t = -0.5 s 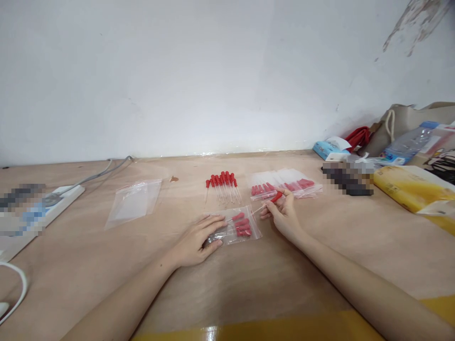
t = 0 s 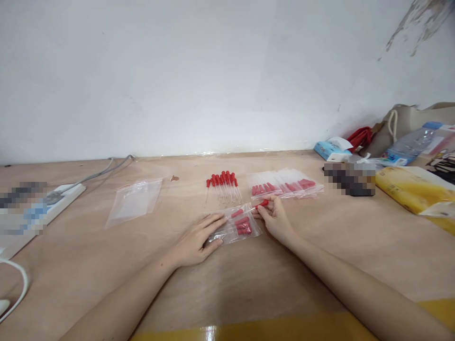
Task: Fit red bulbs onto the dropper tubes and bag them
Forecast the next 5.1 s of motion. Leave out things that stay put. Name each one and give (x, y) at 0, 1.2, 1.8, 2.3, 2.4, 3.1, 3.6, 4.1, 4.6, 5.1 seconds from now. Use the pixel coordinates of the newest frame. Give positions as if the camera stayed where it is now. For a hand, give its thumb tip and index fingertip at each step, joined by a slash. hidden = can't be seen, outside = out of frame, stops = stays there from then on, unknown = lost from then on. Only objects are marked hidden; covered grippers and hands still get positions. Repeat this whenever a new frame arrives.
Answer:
clear zip bag of red droppers: (233, 227) (233, 227) (236, 226) (237, 227) (240, 217) (258, 188) stops
clear zip bag: (135, 202) (135, 202) (135, 202) (135, 202) (135, 202) (133, 200) (136, 199) (225, 224) (233, 225) (235, 228)
dropper with red bulb: hidden hidden hidden hidden hidden hidden hidden (238, 190) (239, 187) (277, 193)
left hand: (221, 240)/(229, 221) (221, 241)/(231, 221) (221, 241)/(232, 224) (221, 241)/(233, 222) (220, 239)/(229, 217) (163, 200)/(149, 192) (142, 205)/(138, 209) (210, 242)/(219, 221) (219, 246)/(228, 229) (217, 242)/(227, 226)
right hand: (257, 206)/(263, 201) (250, 206)/(251, 208) (248, 209)/(254, 215) (244, 207)/(248, 211) (249, 199)/(252, 203) (259, 192)/(271, 191) (266, 193)/(272, 190) (241, 181)/(239, 178) (234, 174)/(235, 178) (282, 179)/(285, 178)

